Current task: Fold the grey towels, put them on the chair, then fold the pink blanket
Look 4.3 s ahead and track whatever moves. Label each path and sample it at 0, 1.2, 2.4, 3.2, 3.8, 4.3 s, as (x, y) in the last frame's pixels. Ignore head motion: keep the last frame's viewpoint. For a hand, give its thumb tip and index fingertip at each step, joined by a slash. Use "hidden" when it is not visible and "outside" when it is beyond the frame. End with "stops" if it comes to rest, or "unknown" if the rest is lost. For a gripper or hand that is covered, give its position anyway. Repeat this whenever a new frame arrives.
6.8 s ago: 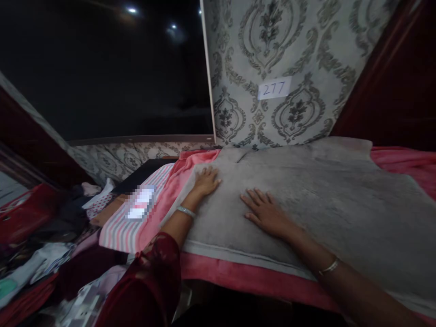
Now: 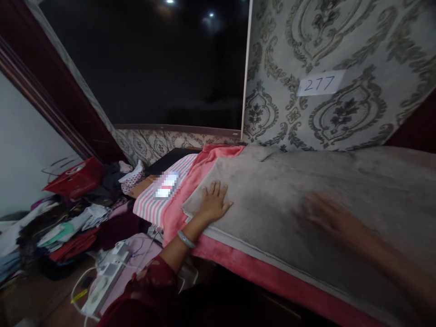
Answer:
grey towel with a woven band: (313, 213) (293, 215) (320, 214) stops
left hand: (232, 202)/(226, 186) (199, 211)/(200, 204) (234, 179)/(232, 168) (233, 178)/(228, 169) (231, 174)/(224, 168) (231, 173)/(224, 167)
right hand: (292, 210)/(287, 195) (241, 203)/(238, 190) (239, 203)/(236, 189) (259, 177)/(260, 168) (258, 184)/(260, 174) (274, 214)/(266, 196)

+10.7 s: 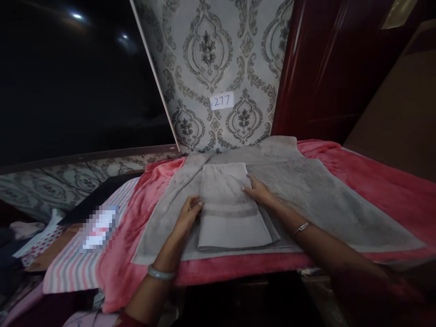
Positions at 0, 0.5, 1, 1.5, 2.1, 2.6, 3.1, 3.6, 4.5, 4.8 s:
left hand: (202, 203)/(200, 197) (214, 207)/(208, 198) (212, 207)/(205, 198) (212, 206)/(206, 198) (215, 209)/(209, 198) (217, 209)/(209, 197) (218, 208)/(209, 196) (219, 211)/(209, 196) (217, 212)/(207, 196) (216, 213)/(207, 197)
right hand: (244, 189)/(244, 176) (260, 188)/(257, 177) (254, 173)/(252, 167) (255, 175)/(255, 164) (261, 198)/(265, 179) (271, 202)/(269, 186) (278, 218)/(287, 223) (283, 218)/(292, 224) (263, 191)/(267, 195) (262, 184)/(261, 185)

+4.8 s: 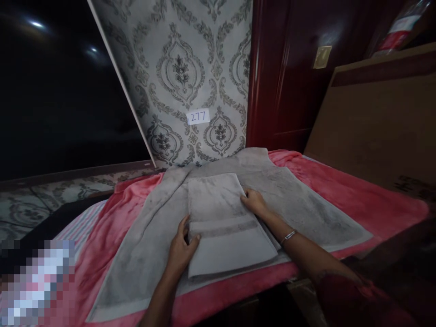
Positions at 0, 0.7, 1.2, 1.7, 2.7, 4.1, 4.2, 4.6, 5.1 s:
left hand: (198, 233)/(188, 216) (197, 239)/(192, 217) (199, 237)/(192, 217) (192, 233)/(187, 216) (209, 190)/(206, 182) (204, 215)/(207, 210) (209, 222)/(211, 218) (210, 228)/(211, 222) (203, 216)/(202, 218)
right hand: (242, 196)/(241, 197) (235, 181)/(234, 173) (217, 195)/(219, 185) (217, 195)/(220, 185) (214, 195)/(208, 188) (210, 198)/(200, 191) (204, 209)/(193, 204) (215, 184)/(213, 177) (196, 200)/(187, 194)

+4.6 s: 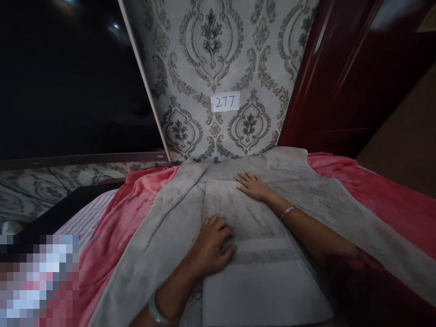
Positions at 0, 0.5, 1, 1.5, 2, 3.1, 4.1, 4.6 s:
grey towel with a woven band: (293, 241) (293, 241) (293, 241) (293, 241) (293, 241) (285, 236) (282, 236) (286, 233)
left hand: (232, 248)/(233, 241) (224, 232)/(223, 235) (227, 240)/(226, 240) (228, 236)/(229, 214) (222, 224)/(222, 211) (215, 214)/(212, 204) stops
right hand: (237, 186)/(234, 177) (215, 206)/(204, 197) (217, 187)/(213, 179) (242, 215)/(237, 200) (299, 213)/(297, 197) (422, 239)/(406, 229) (322, 184)/(308, 173) (329, 177)/(325, 175)

